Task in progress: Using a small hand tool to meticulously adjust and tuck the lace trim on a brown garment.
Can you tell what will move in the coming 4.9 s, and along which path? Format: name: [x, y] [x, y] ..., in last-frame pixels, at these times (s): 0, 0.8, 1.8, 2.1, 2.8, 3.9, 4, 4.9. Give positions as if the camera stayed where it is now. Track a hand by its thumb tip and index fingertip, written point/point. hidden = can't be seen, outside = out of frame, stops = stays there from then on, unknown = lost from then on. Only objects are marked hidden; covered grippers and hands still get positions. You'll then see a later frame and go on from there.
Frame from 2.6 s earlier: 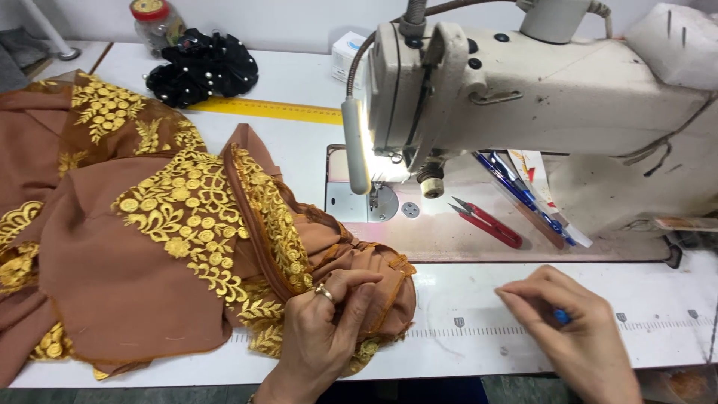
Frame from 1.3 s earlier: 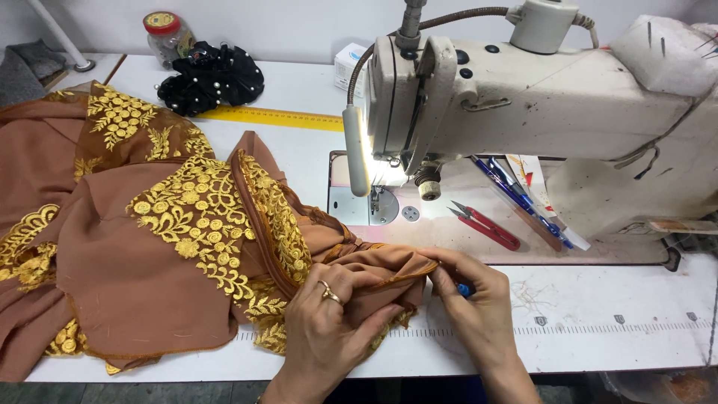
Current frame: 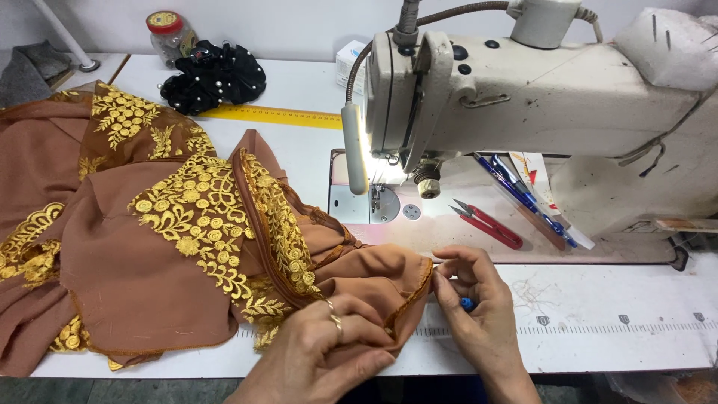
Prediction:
blue seam ripper: [466, 303] [460, 327] [469, 327] [459, 326] [445, 308] [442, 317] [441, 317] [436, 313]
left hand: [392, 359]/[392, 348] [423, 381]/[418, 318] [384, 305]/[385, 315] [392, 292]/[393, 292] [384, 284]/[392, 286] [379, 281]/[389, 286] [381, 280]/[388, 288] [378, 280]/[387, 293]
right hand: [436, 278]/[437, 256] [418, 310]/[430, 329] [430, 304]/[439, 323] [421, 306]/[418, 314] [414, 294]/[394, 275] [407, 298]/[392, 283] stops

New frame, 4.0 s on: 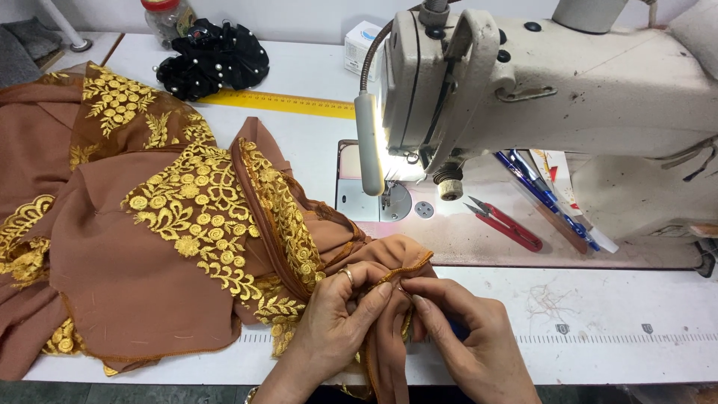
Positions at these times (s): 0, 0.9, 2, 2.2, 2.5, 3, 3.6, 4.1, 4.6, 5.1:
blue seam ripper: [457, 327] [450, 322] [441, 294] [460, 286] [455, 304] [451, 302] [481, 294] [456, 307] [461, 332] [452, 334]
left hand: [392, 285]/[399, 293] [389, 285]/[398, 299] [392, 288]/[395, 301] [391, 288]/[398, 297] [395, 291]/[403, 298] [400, 295]/[397, 305] [398, 293]/[399, 301] [389, 292]/[385, 292] [388, 291]/[384, 303] [391, 294]/[383, 308]
right hand: [419, 306]/[402, 288] [415, 302]/[402, 293] [413, 285]/[420, 296] [437, 277]/[440, 294] [415, 296]/[413, 304] [415, 298]/[417, 306] [453, 290]/[457, 298] [420, 300]/[420, 292] [428, 309]/[407, 284] [417, 316]/[403, 284]

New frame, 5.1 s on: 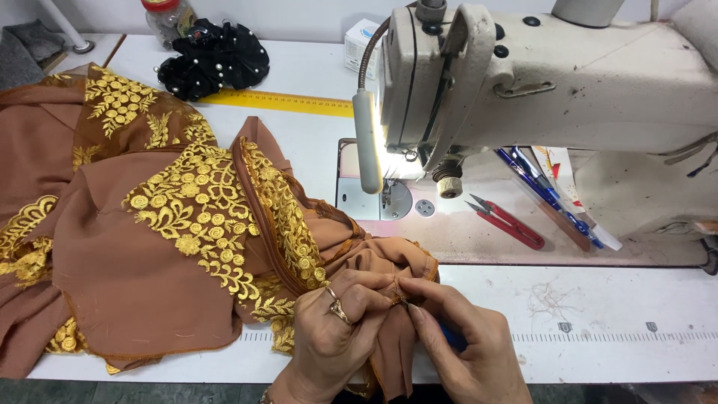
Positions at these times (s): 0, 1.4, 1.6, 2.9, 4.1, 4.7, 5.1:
blue seam ripper: [451, 333] [448, 333] [447, 333] [443, 313] [578, 316] [562, 319] [442, 321]
left hand: [390, 293]/[381, 308] [388, 296]/[382, 308] [388, 296]/[382, 308] [394, 300]/[387, 310] [394, 299]/[385, 312] [398, 302]/[390, 313] [398, 305]/[393, 316]
right hand: [416, 315]/[402, 283] [416, 316]/[402, 287] [415, 313]/[402, 288] [407, 304]/[411, 298] [549, 309]/[551, 310] [518, 305]/[517, 292] [408, 311]/[409, 298]

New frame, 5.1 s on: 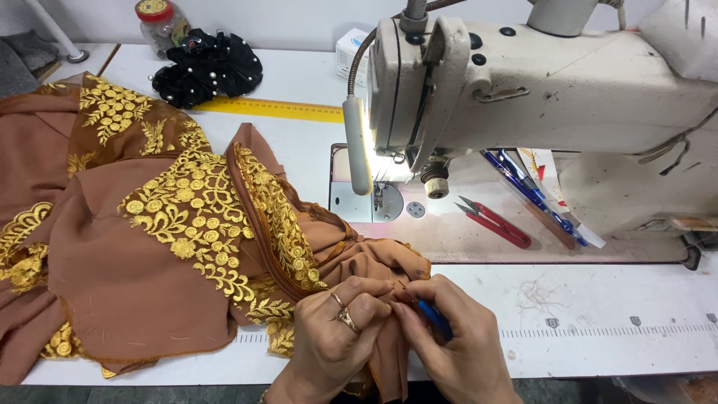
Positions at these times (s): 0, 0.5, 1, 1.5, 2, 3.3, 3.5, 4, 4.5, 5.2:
blue seam ripper: [432, 316] [497, 306] [587, 313] [590, 307] [602, 312] [470, 324] [482, 315] [496, 310] stops
left hand: [389, 302]/[385, 312] [392, 301]/[382, 312] [393, 297]/[381, 312] [390, 298]/[383, 311] [391, 297]/[383, 313] [369, 331]/[374, 321] [347, 315]/[347, 310] [330, 305]/[347, 299] [341, 313]/[348, 304] [303, 295]/[304, 286]
right hand: [399, 308]/[400, 296] [466, 300]/[468, 302] [560, 292]/[547, 298] [552, 300]/[556, 294] [573, 289]/[565, 277] [432, 313]/[443, 301] [449, 305]/[453, 299] [466, 293]/[465, 291] [466, 289]/[465, 298] [469, 290]/[458, 308]

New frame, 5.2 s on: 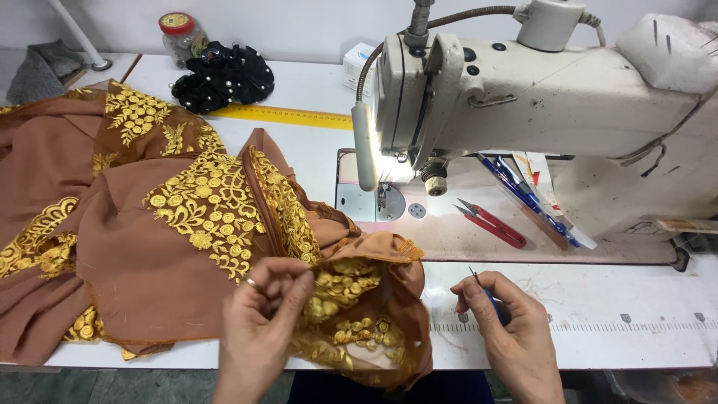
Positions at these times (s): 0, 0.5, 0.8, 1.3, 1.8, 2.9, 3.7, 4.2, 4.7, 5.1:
brown garment with gold lace: [217, 229] [215, 229] [215, 229] [217, 229] [216, 229] [216, 228] [216, 230] [210, 230] [207, 233] [201, 248]
blue seam ripper: [492, 304] [483, 306] [481, 307] [474, 306] [448, 309] [452, 291] [454, 289] [437, 271] [438, 321] [431, 275]
left hand: [312, 283]/[314, 275] [273, 265]/[275, 259] [284, 266]/[285, 258] [343, 298]/[323, 294] [349, 316]/[347, 307] [326, 297]/[350, 273] [382, 290]/[374, 295] [380, 292]/[372, 293] [343, 235]/[341, 240] [325, 262]/[321, 280]
right hand: [467, 282]/[457, 300] [458, 287]/[448, 306] [455, 290]/[447, 309] [449, 290]/[448, 316] [416, 298]/[419, 289] [428, 284]/[426, 270] [434, 280]/[424, 274] [420, 270]/[405, 268] [385, 323]/[397, 284] [402, 275]/[394, 265]

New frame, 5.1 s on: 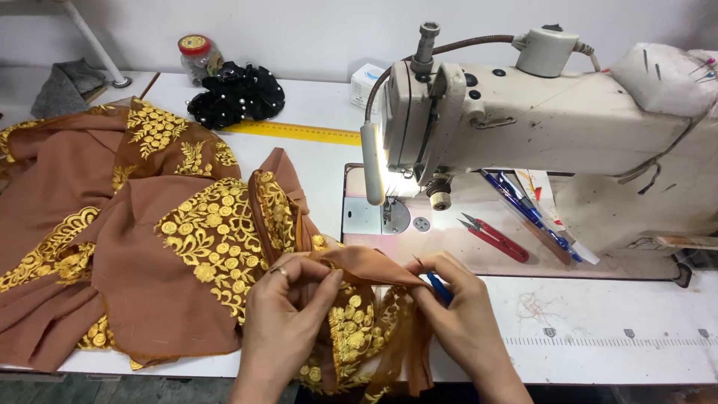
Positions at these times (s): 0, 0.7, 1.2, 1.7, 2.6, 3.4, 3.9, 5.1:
brown garment with gold lace: [220, 258] [229, 252] [226, 248] [222, 244] [216, 246] [219, 244] stops
blue seam ripper: [439, 288] [447, 267] [492, 261] [442, 253] [448, 252] stops
left hand: [337, 274]/[332, 291] [357, 264]/[352, 239] [362, 259]/[357, 241] [322, 268]/[345, 239] [342, 268]/[337, 244] [332, 262]/[337, 237] [330, 262]/[335, 238] [322, 258]/[331, 248]
right hand: [410, 288]/[403, 278] [421, 269]/[415, 240] [470, 259]/[461, 268] [424, 248]/[411, 242] [423, 246]/[409, 229] [425, 244]/[420, 250] [428, 243]/[427, 252] [427, 238]/[433, 262]

